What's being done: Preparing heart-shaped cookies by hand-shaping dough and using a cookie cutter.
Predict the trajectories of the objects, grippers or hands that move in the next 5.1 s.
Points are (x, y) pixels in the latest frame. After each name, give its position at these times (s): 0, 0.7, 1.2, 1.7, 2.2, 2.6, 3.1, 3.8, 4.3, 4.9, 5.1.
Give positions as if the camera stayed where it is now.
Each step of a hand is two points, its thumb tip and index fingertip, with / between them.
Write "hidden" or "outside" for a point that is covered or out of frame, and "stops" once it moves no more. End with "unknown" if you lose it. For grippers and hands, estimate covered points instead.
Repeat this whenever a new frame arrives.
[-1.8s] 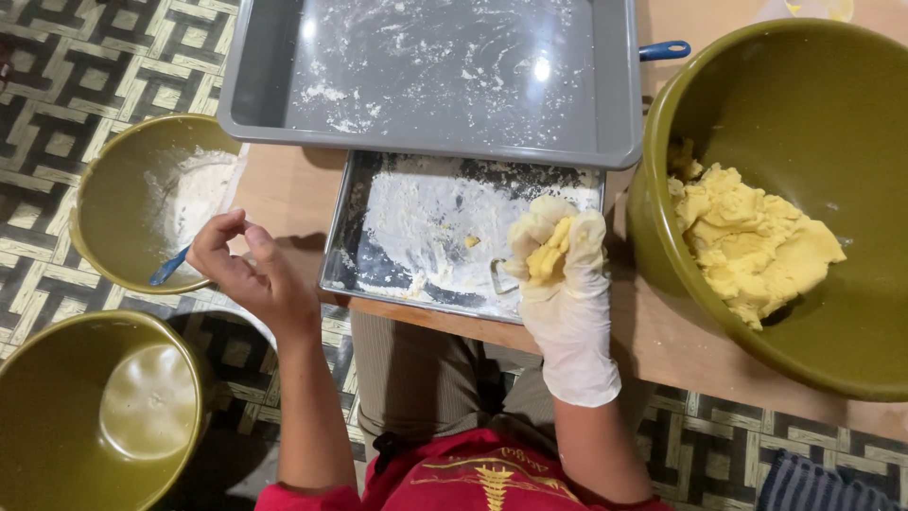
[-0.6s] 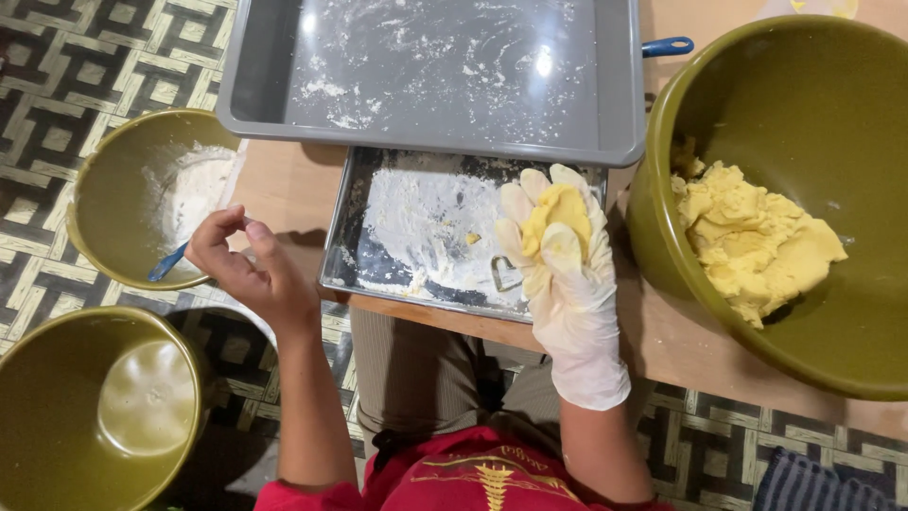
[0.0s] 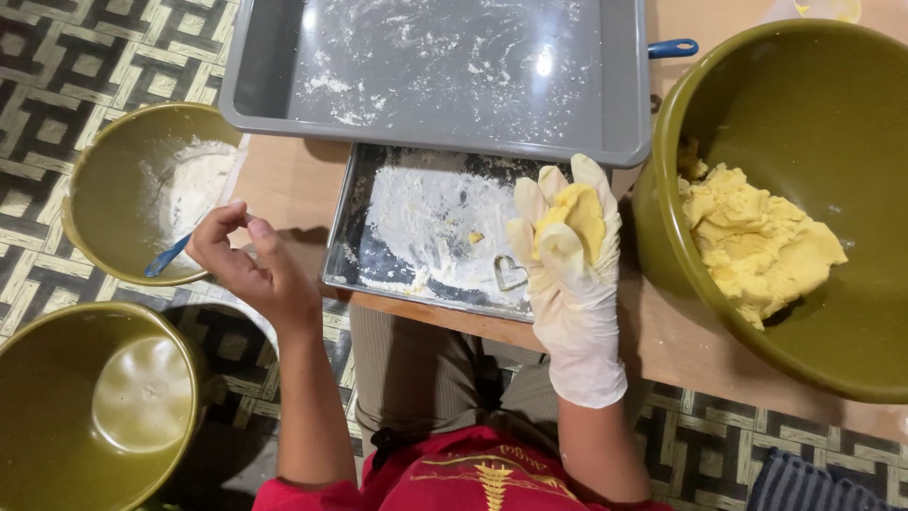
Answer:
flattened piece of yellow dough: (573, 219) (554, 222) (572, 238) (563, 244) (559, 256) (569, 227) (577, 225) (582, 219) (582, 217) (612, 255) (615, 255)
metal heart-shaped cookie cutter: (511, 273) (511, 273) (511, 273) (511, 273) (511, 273) (511, 273) (511, 273) (511, 273) (511, 273) (521, 299) (523, 297)
left hand: (252, 224)/(232, 211) (253, 223)/(234, 211) (251, 224)/(234, 211) (252, 224)/(235, 211) (251, 224)/(234, 211) (247, 229)/(241, 211) (248, 230)/(241, 211) (256, 224)/(237, 211) (260, 224)/(242, 211) (506, 304)/(505, 272) (510, 304)/(510, 269)
right hand: (552, 247)/(584, 169) (588, 236)/(575, 161) (563, 244)/(568, 179) (587, 235)/(568, 188) (596, 227)/(571, 202) (637, 223)/(570, 165) (574, 229)/(581, 173) (560, 213)/(584, 167) (586, 234)/(602, 165) (673, 262)/(640, 202) (694, 267)/(645, 203)

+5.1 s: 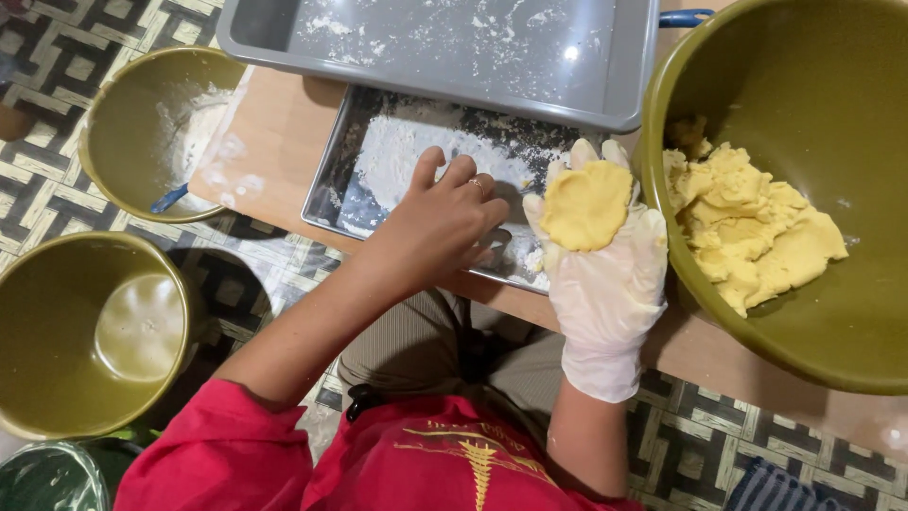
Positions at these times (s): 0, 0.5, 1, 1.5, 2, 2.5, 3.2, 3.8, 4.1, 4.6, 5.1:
flattened piece of yellow dough: (586, 204) (559, 197) (548, 183) (558, 180) (557, 182) (549, 184) (545, 178) (535, 171) (525, 169) (515, 164) (512, 161)
metal heart-shaped cookie cutter: (495, 247) (497, 203) (532, 201) (539, 201) (541, 202) (535, 204) (530, 199) (511, 194) (501, 188) (495, 184) (487, 178)
left hand: (484, 256)/(487, 219) (491, 232)/(480, 179) (527, 235)/(511, 186) (528, 228)/(530, 193) (527, 225)/(534, 199) (522, 222)/(520, 209) (515, 224)/(519, 195) (501, 218)/(500, 177) (488, 207)/(485, 169) (488, 212)/(477, 168) (482, 210)/(467, 153)
right hand: (661, 217)/(623, 153) (639, 211)/(579, 140) (610, 202)/(559, 141) (620, 205)/(565, 142) (626, 206)/(570, 137) (625, 219)/(573, 140) (611, 200)/(554, 145) (550, 190)/(546, 137) (549, 178)/(532, 125) (546, 176)/(517, 122) (548, 175)/(522, 119)

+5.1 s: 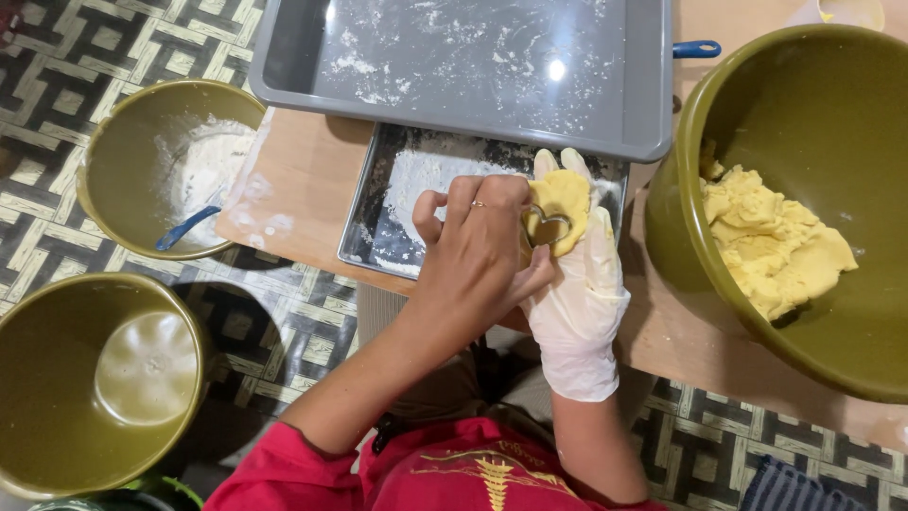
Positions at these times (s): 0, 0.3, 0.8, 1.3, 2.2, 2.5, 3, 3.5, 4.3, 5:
flattened piece of yellow dough: (560, 204) (560, 205) (566, 207) (571, 202) (641, 176) (887, 101) outside outside outside outside
metal heart-shaped cookie cutter: (546, 226) (546, 226) (552, 224) (557, 223) (620, 202) (865, 146) outside outside outside outside
left hand: (533, 252)/(523, 201) (530, 246)/(517, 207) (535, 247)/(523, 205) (535, 242)/(532, 197) (604, 226)/(598, 166) (805, 142)/(861, 97) outside outside outside outside
right hand: (601, 218)/(566, 162) (598, 223)/(561, 173) (608, 219)/(585, 158) (582, 223)/(571, 175) (666, 206)/(657, 132) (827, 168)/outside outside outside outside outside

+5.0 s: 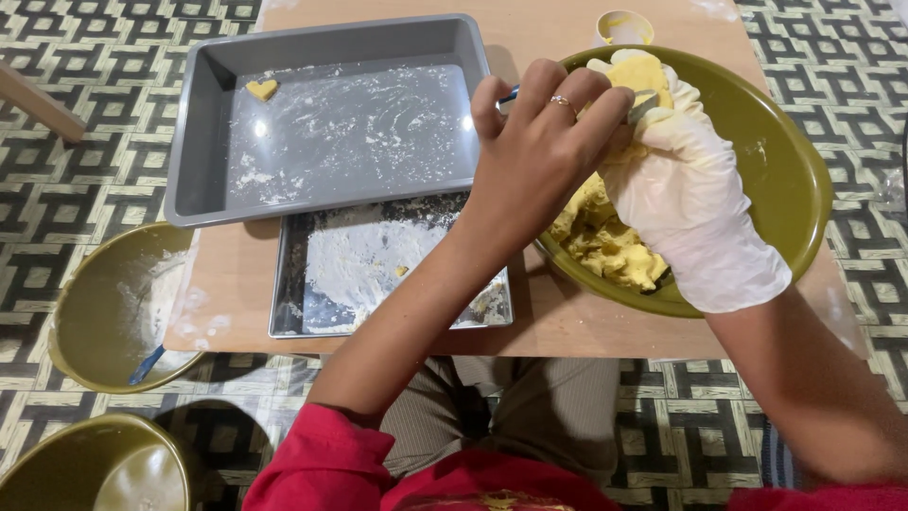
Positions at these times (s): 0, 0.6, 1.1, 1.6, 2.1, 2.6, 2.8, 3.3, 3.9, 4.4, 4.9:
flattened piece of yellow dough: (638, 82) (633, 89) (635, 93) (636, 88) (639, 93) stops
metal heart-shaped cookie cutter: (638, 106) (631, 113) (633, 123) (631, 119) (632, 126) (629, 132) (626, 133) (623, 140) (622, 144) (616, 148) (619, 151)
heart-shaped dough cookie: hidden hidden hidden hidden hidden (629, 132) (626, 133) (623, 140) (622, 144) (616, 150) (619, 152)
left hand: (572, 92)/(604, 111) (572, 98)/(594, 117) (598, 106)/(603, 125) (584, 116)/(599, 128) (591, 129)/(599, 138) (617, 160)/(604, 108) (613, 162)/(602, 108) (609, 173)/(603, 117) (606, 173)/(601, 116) (599, 177)/(600, 133) (607, 179)/(597, 131)
right hand: (636, 117)/(635, 73) (654, 106)/(625, 72) (616, 131)/(629, 79) (624, 112)/(626, 59) (623, 128)/(617, 65) (621, 146)/(636, 56) (643, 144)/(633, 58) (652, 113)/(647, 72) (657, 113)/(633, 83) (624, 151)/(639, 87) (655, 108)/(637, 64)

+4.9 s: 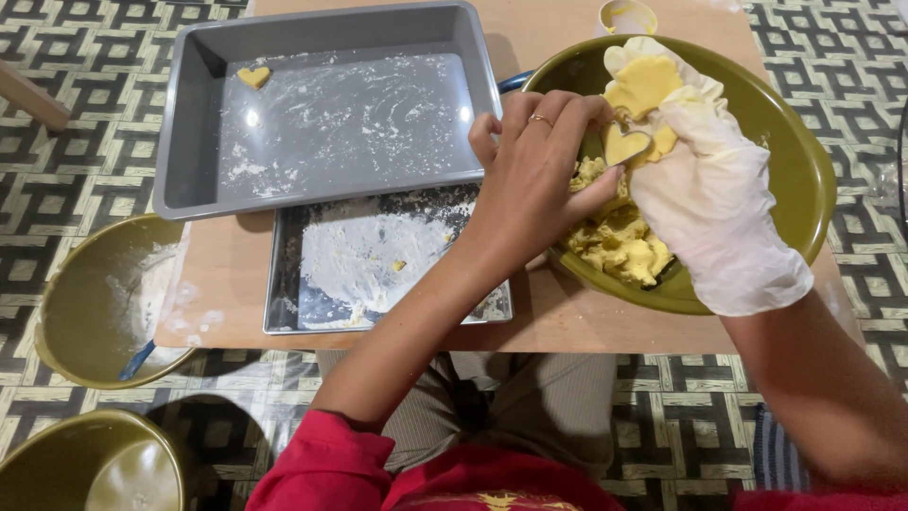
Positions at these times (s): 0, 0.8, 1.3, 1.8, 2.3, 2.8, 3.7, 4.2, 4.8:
metal heart-shaped cookie cutter: (624, 143) (599, 134) (423, 111) (202, 67) (253, 73) (270, 84) (272, 88) stops
heart-shaped dough cookie: (624, 145) (599, 135) (423, 111) (205, 65) (253, 73) (271, 85) (273, 89) stops
left hand: (612, 173)/(602, 123) (586, 165)/(576, 112) (422, 140)/(400, 96) (215, 86)/(191, 75) (259, 89)/(239, 73) (275, 100)/(244, 81) (259, 110)/(246, 84) (270, 106)/(246, 84) (253, 111)/(245, 88)
right hand: (663, 99)/(644, 53) (653, 151)/(633, 119) (504, 101)/(524, 113) outside/(261, 12) (273, 58)/(261, 64) (278, 75)/(267, 76) (279, 85)/(292, 77) (278, 84)/(285, 74) (293, 87)/(296, 77)

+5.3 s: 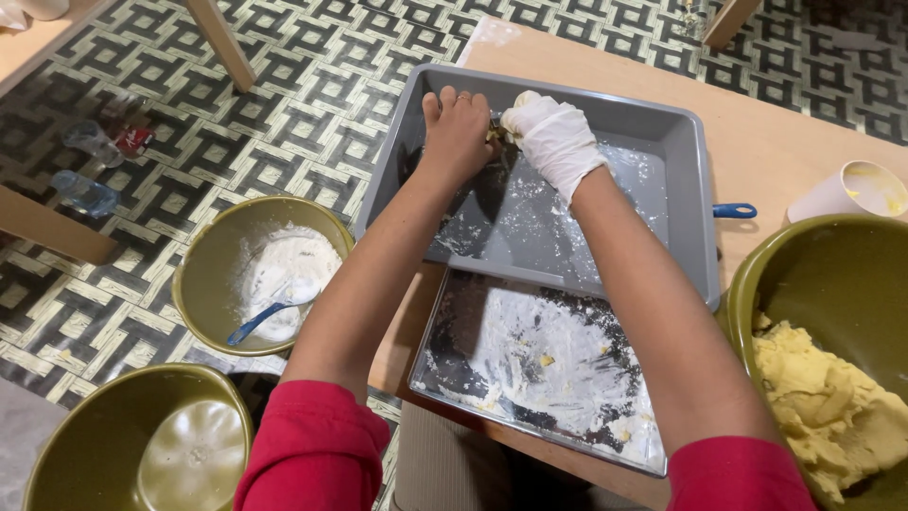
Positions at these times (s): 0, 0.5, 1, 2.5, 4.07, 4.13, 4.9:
metal heart-shaped cookie cutter: (497, 133) (497, 133) (497, 130) (496, 126) (485, 90) (481, 83) (574, 228)
left hand: (477, 144)/(476, 123) (464, 142)/(476, 126) (470, 140)/(474, 125) (469, 138)/(475, 125) (491, 101)/(473, 93) (482, 94)/(467, 88) (566, 250)/(563, 215)
right hand: (533, 133)/(524, 125) (527, 136)/(521, 126) (514, 139)/(516, 127) (515, 130)/(511, 122) (523, 128)/(516, 122) (522, 128)/(514, 122) unknown

